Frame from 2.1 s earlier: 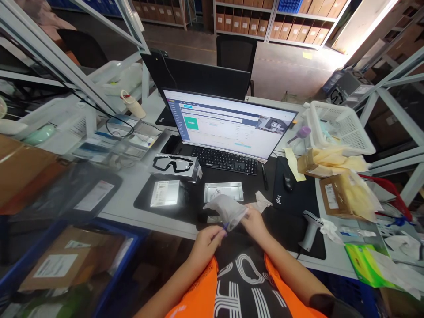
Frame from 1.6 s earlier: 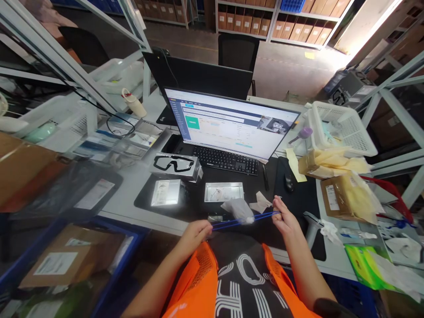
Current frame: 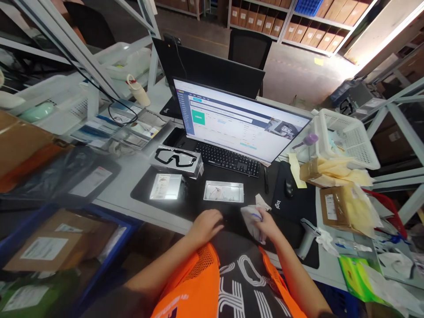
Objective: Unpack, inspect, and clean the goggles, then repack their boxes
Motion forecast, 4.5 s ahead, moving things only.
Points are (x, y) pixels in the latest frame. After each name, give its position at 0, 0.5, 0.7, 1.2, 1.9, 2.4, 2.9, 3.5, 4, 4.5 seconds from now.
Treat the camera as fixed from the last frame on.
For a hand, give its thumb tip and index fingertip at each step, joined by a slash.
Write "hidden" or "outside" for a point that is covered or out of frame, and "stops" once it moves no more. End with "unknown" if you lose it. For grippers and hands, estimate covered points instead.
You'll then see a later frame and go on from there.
goggles in frosted plastic bag: (252, 221) (206, 217) (206, 218) (209, 218) hidden hidden hidden hidden hidden hidden
black zippered goggle case: hidden hidden hidden hidden (225, 221) (225, 219) (227, 223) (223, 220) (218, 215) (248, 228)
left hand: (221, 225)/(224, 219) (205, 229)/(209, 228) (205, 230)/(209, 229) (204, 231)/(204, 218) (211, 230)/(216, 209) (213, 226)/(215, 210) (213, 229)/(222, 212) (213, 230)/(217, 220) (220, 240)/(190, 207) (233, 249)/(236, 209)
right hand: (253, 222)/(250, 211) (214, 220)/(209, 209) (212, 215)/(208, 213) (219, 231)/(209, 226) (238, 229)/(235, 219) (239, 223)/(238, 220) (240, 226)/(242, 235) (205, 227)/(212, 234) (239, 227)/(242, 242) (273, 209)/(273, 224)

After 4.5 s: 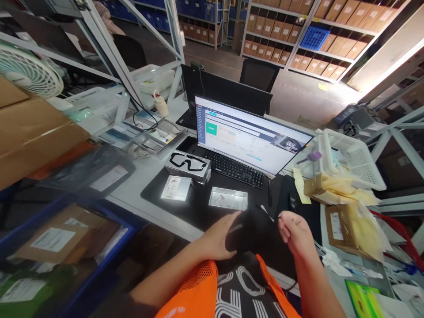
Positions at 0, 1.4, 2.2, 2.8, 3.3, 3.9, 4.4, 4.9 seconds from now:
black zippered goggle case: (252, 231) (228, 202) (232, 208) (235, 213) (252, 223) (244, 231) (243, 234) (247, 228)
silver inner box tray: (229, 199) (229, 199) (229, 208) (229, 215) (243, 224) (242, 234) (242, 237) (244, 229)
silver goggle box sleeve: (177, 188) (177, 188) (180, 187) (171, 211) (187, 211) (198, 220) (204, 222) (197, 216)
left hand: (236, 253)/(242, 213) (220, 216)/(210, 191) (188, 192)/(163, 176) (148, 223)/(148, 215) (163, 218)/(174, 213) (173, 224)/(177, 210) (183, 224)/(186, 211) (178, 222)/(184, 217)
right hand: (277, 213)/(277, 229) (237, 200)/(239, 201) unknown

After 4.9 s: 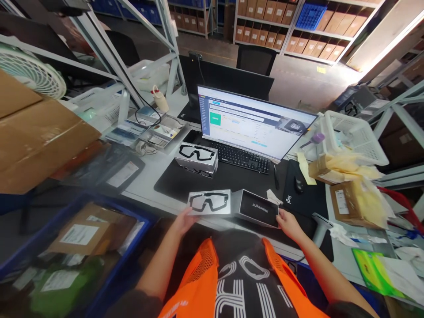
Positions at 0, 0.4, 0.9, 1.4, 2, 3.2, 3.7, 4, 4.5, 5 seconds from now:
black zippered goggle case: (258, 208) (256, 212) (256, 216) (255, 217) (250, 214) hidden hidden hidden hidden hidden
silver inner box tray: (256, 208) (255, 212) (256, 217) (255, 217) (250, 215) hidden hidden hidden hidden hidden
silver goggle box sleeve: (209, 202) (210, 207) (214, 212) (215, 212) (212, 210) (238, 195) (243, 189) (243, 189) (248, 193) (244, 192)
gray barcode scanner: (321, 229) (321, 229) (321, 229) (321, 229) (321, 229) (321, 229) (304, 225) (293, 222) (273, 217) (269, 218)
left hand: (193, 208)/(198, 204) (193, 210)/(195, 198) (196, 213)/(199, 200) (198, 213)/(201, 201) (195, 212)/(198, 201) (234, 210)/(228, 178) (239, 204)/(234, 177) (240, 206)/(234, 177) (246, 206)/(236, 180) (245, 206)/(233, 180)
right hand: (278, 217)/(277, 219) (276, 214)/(275, 217) (276, 217)/(271, 216) (276, 219)/(275, 207) (257, 214)/(270, 205) unknown

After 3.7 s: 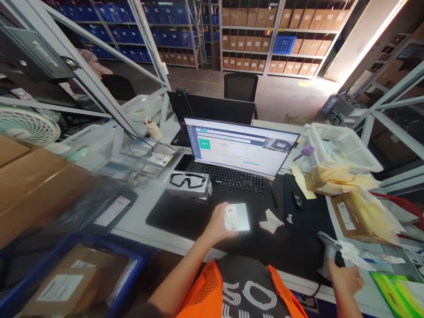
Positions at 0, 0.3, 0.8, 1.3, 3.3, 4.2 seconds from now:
silver goggle box: (188, 183) (188, 183) (188, 183) (188, 183) (196, 221) (200, 230)
gray barcode scanner: (308, 251) (295, 250) (272, 247) (267, 247) (250, 249) (239, 254)
left hand: (235, 234)/(228, 203) (236, 236)/(227, 203) (243, 236)/(229, 207) (241, 235)/(226, 207) (171, 217)/(178, 220) (175, 221)/(184, 223)

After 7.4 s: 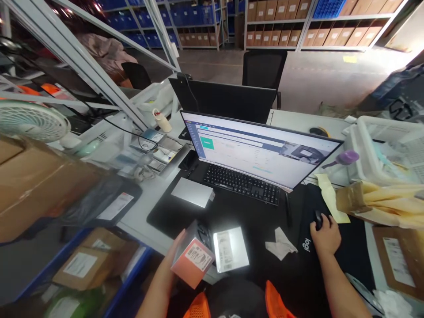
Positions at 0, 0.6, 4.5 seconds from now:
silver goggle box: (193, 254) hidden (207, 237)
yellow label backing sheet: (331, 199) (331, 199) (320, 206)
right hand: (314, 220)/(321, 214) (318, 223)/(325, 216) (344, 227)/(347, 230)

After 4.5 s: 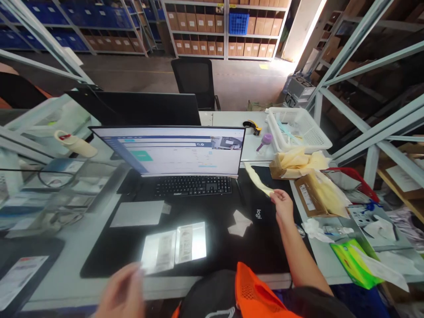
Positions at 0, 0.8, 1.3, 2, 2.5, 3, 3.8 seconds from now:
yellow label backing sheet: (258, 181) (197, 274) (187, 289) (203, 265) (176, 296) (148, 298) (106, 303)
left hand: (155, 266)/(150, 261) (183, 285)/(195, 279) (174, 313)/(190, 314) (185, 309)/(192, 315) (148, 307)/(163, 301) unknown
right hand: (270, 190)/(273, 191) (207, 286)/(202, 281) outside outside (193, 261)/(195, 266) (196, 240)/(198, 242) (163, 267)/(159, 265)

